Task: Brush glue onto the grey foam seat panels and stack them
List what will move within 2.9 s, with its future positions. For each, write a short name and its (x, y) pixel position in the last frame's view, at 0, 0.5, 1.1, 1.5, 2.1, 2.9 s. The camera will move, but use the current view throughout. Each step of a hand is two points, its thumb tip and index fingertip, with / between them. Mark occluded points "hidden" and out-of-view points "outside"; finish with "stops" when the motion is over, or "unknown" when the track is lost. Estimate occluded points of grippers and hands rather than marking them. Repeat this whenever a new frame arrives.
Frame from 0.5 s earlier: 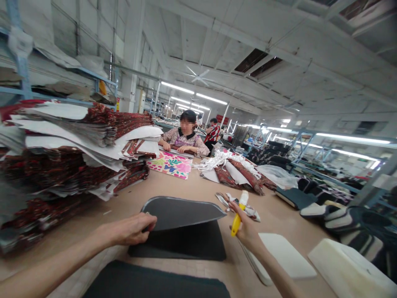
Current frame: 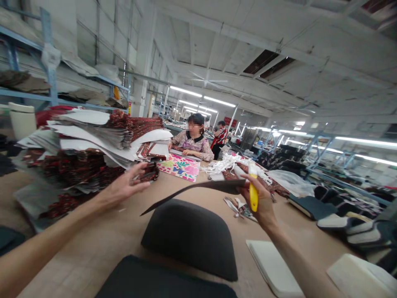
yellow-handled glue brush: (253, 190) (352, 276) outside outside outside outside
grey foam seat panel: (198, 189) (197, 244) hidden hidden outside outside
left hand: (149, 188)/(149, 170) (74, 206)/(121, 207) unknown
right hand: (239, 189)/(239, 177) (305, 267)/(297, 213) outside outside outside outside

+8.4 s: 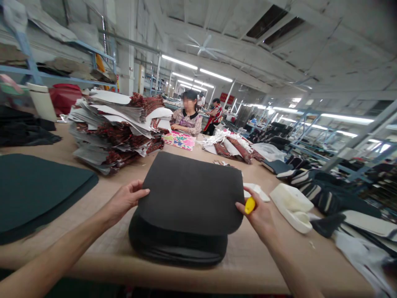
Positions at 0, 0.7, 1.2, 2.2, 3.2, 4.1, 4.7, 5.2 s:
yellow-handled glue brush: (251, 204) (235, 207) (232, 208) (226, 214) (227, 213) (228, 209) (228, 207) (226, 210)
grey foam seat panel: (192, 194) (187, 208) (186, 209) (184, 217) (184, 217) (184, 211) stops
left hand: (152, 191)/(151, 188) (157, 203)/(151, 201) (154, 204)/(148, 204) (147, 209)/(147, 207) (144, 213)/(146, 209) (159, 215)/(166, 207) stops
right hand: (237, 202)/(242, 188) (226, 207)/(230, 195) (224, 209)/(227, 196) (220, 214)/(220, 201) (219, 215)/(221, 203) (224, 212)/(222, 197) stops

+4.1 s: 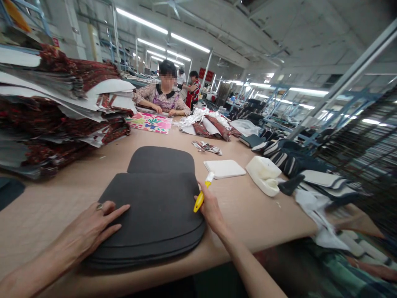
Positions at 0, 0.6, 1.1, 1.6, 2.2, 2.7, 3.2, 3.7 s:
left hand: (117, 219)/(128, 206) (118, 218)/(128, 207) (117, 217)/(128, 207) (117, 222)/(132, 211) (133, 246)/(140, 241) (134, 247)/(139, 242) (131, 250)/(140, 248) (123, 250)/(156, 243)

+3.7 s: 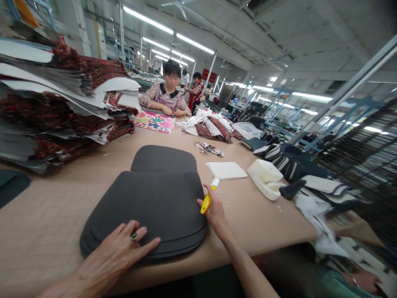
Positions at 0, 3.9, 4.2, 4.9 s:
yellow-handled glue brush: (209, 197) hidden (197, 195) (204, 195)
left hand: (127, 247)/(159, 242) (115, 184)/(121, 179) (118, 185)/(118, 183) (121, 180)/(116, 183)

